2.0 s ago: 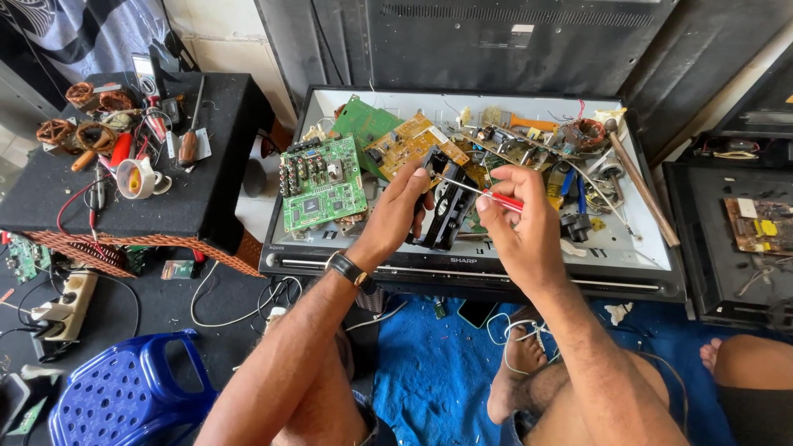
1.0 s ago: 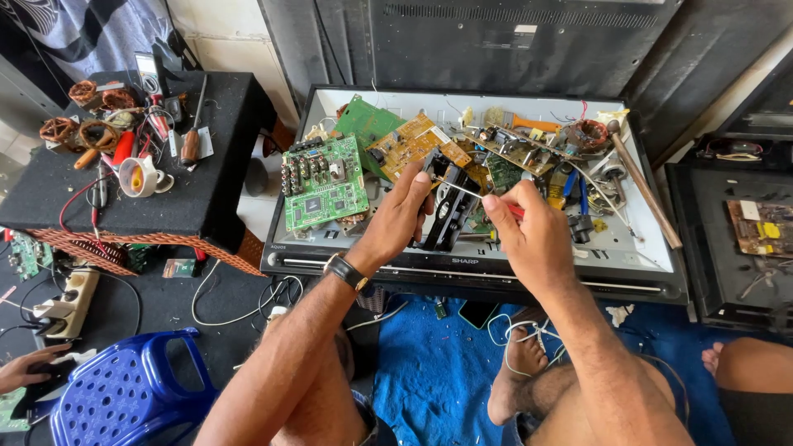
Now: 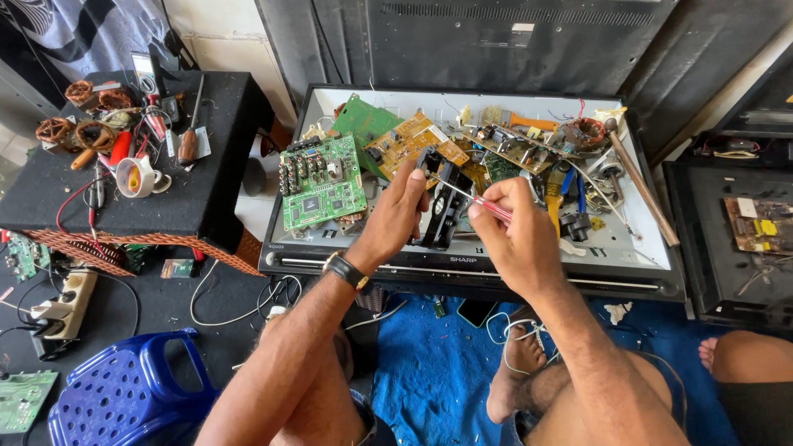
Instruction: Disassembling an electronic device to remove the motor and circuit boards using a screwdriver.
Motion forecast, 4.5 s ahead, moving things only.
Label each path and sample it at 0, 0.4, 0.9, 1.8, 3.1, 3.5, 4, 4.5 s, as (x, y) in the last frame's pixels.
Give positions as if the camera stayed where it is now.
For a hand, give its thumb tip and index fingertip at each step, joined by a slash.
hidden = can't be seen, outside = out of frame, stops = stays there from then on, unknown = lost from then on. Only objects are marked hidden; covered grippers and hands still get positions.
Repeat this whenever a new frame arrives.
right hand: (474, 205)/(486, 201) (485, 197)/(489, 220) (495, 188)/(503, 205) (485, 194)/(488, 215) (479, 208)/(487, 198) (499, 193)/(492, 216) (499, 189)/(503, 201) (499, 193)/(495, 212)

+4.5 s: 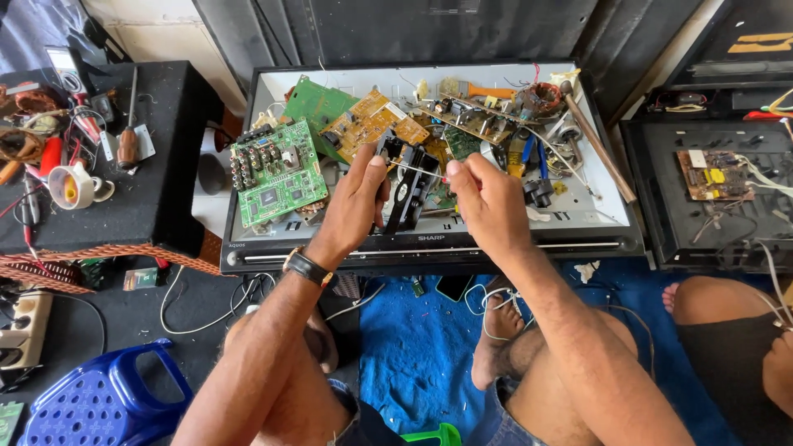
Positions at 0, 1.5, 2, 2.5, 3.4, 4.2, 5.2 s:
red-handled screwdriver: (441, 177) (428, 175) (428, 175) (436, 175) (430, 180) (421, 179) (422, 189)
black plastic drive frame with gears: (405, 186) (396, 162) (397, 168) (404, 168) (394, 150) (400, 153) (397, 160)
left hand: (375, 158)/(387, 146) (355, 144)/(379, 136) (352, 147)/(373, 122) (366, 152)/(381, 124) (323, 132)/(362, 132) (334, 129)/(367, 147) (354, 146)/(371, 136)
right hand: (455, 167)/(454, 187) (435, 175)/(437, 188) (431, 180)/(439, 183) (439, 167)/(445, 182) (435, 182)/(432, 191) (429, 180)/(424, 191) (424, 192)/(413, 179)

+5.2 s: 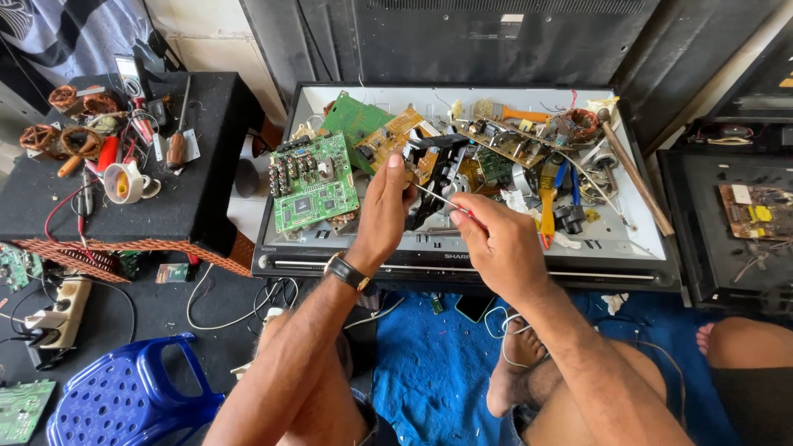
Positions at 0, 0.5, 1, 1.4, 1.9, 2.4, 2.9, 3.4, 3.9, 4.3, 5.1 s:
red-handled screwdriver: (456, 207) (457, 203) (461, 204) (445, 206) (441, 214) (485, 213) (509, 195) (535, 195) (507, 181) (481, 194) (470, 189)
black plastic drive frame with gears: (431, 177) (438, 186) (431, 179) (431, 177) (430, 180) (416, 141) (457, 150) (454, 204) (425, 195) (418, 186) (420, 194)
left hand: (392, 161)/(407, 152) (398, 164)/(415, 156) (397, 162)/(410, 153) (400, 161)/(412, 152) (398, 165)/(418, 154) (312, 135)/(375, 158) (375, 170)/(418, 150) (392, 189)/(403, 127) (412, 169)/(409, 149) (411, 168)/(401, 148) (418, 165)/(410, 151)
right hand: (458, 210)/(448, 197) (482, 188)/(460, 200) (467, 197)/(461, 210) (451, 209)/(454, 221) (455, 212)/(450, 231) (478, 181)/(472, 186) (505, 178)/(505, 183) (508, 199)/(508, 194) (501, 194)/(500, 167) (485, 201)/(480, 191) (474, 197)/(465, 186)

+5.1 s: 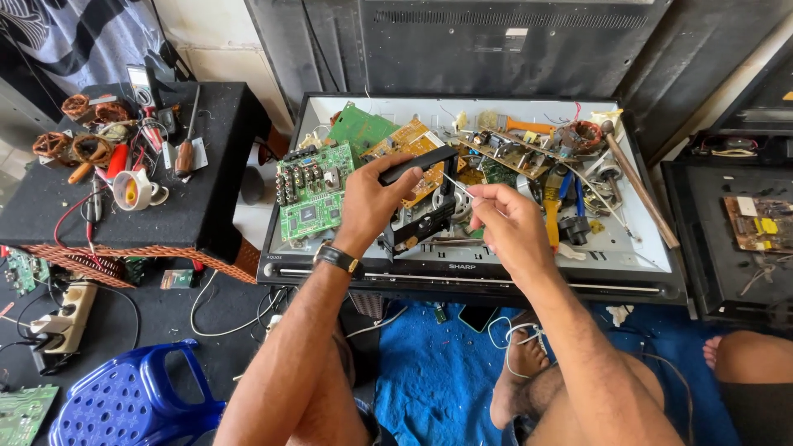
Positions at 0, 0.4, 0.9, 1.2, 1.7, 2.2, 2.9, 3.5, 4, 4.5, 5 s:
left hand: (419, 172)/(411, 158) (423, 172)/(416, 158) (422, 172)/(416, 157) (424, 172)/(417, 158) (429, 177)/(424, 162) (429, 176)/(424, 159) (428, 176)/(423, 160) (431, 177)/(427, 159) (428, 179)/(426, 161) (425, 174)/(421, 159) (422, 176)/(420, 160)
right hand: (475, 204)/(465, 193) (475, 199)/(466, 187) (475, 196)/(464, 187) (485, 192)/(469, 186) (480, 198)/(465, 182) (491, 177)/(472, 172) (480, 188)/(484, 191) (471, 193)/(478, 180) (468, 195)/(478, 184) (479, 189)/(480, 179) (479, 187)/(484, 175)

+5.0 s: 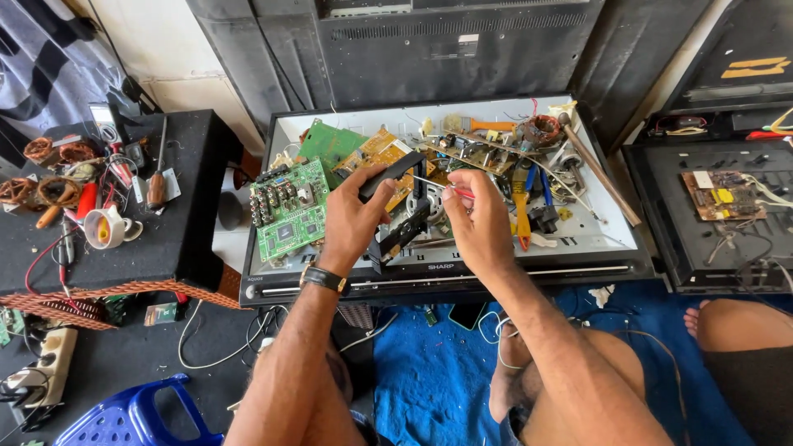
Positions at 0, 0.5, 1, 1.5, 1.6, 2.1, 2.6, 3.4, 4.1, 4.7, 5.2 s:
red-handled screwdriver: (447, 188) (445, 188) (444, 190) (443, 191) (442, 192) (437, 191) (444, 189) (443, 190) (440, 191) (616, 153) (615, 189)
black plastic drive frame with gears: (396, 208) (399, 210) (396, 207) (396, 209) (396, 208) (400, 208) (401, 207) (400, 209) (398, 209) (361, 203) (375, 202)
left hand: (390, 184)/(387, 169) (391, 183)/(387, 169) (388, 183)/(385, 170) (389, 184)/(387, 170) (389, 185)/(386, 170) (391, 183)/(388, 169) (391, 185)/(389, 169) (389, 185)/(388, 169) (388, 184)/(387, 169) (324, 181)/(313, 170) (369, 208)/(364, 194)
right hand: (445, 189)/(449, 178) (447, 191)/(450, 180) (440, 193)/(450, 186) (447, 192)/(452, 197) (445, 196)/(450, 192) (443, 192)/(449, 201) (447, 187)/(449, 193) (441, 189)/(453, 182) (443, 189)/(446, 202) (606, 157)/(606, 144) (595, 196)/(598, 196)

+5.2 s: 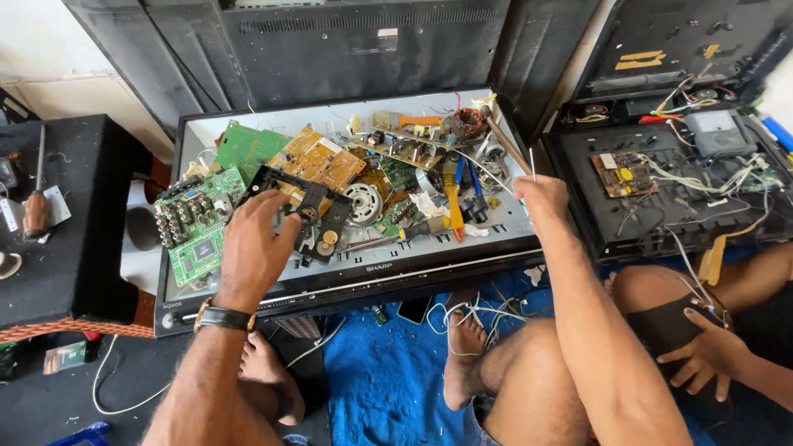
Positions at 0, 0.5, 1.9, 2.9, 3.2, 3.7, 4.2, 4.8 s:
red-handled screwdriver: (533, 173) (505, 170) (531, 176) (531, 175) (525, 161) (488, 165) (455, 200) hidden
black plastic drive frame with gears: (297, 208) (280, 193) (234, 207) (224, 206) (239, 212) stops
metal motor rotor with shaft: (492, 151) (492, 151) (487, 157) (482, 145) (467, 136) (425, 155) (388, 214) (354, 208)
round metal motor housing: (489, 176) (489, 176) (497, 174) (496, 169) (487, 161) (449, 185) stops
left hand: (292, 215)/(286, 200) (309, 217)/(304, 202) (317, 217)/(312, 198) (334, 217)/(327, 196) (343, 218)/(340, 195) (368, 211)/(365, 178) (401, 234)/(404, 190) (387, 231)/(386, 204)
right hand: (517, 181)/(519, 181) (497, 173)/(502, 175) (521, 167)/(510, 177) (522, 163)/(513, 176) (516, 152)/(506, 167) (490, 153)/(481, 173) (451, 181)/(453, 208) (438, 210)/(455, 170)

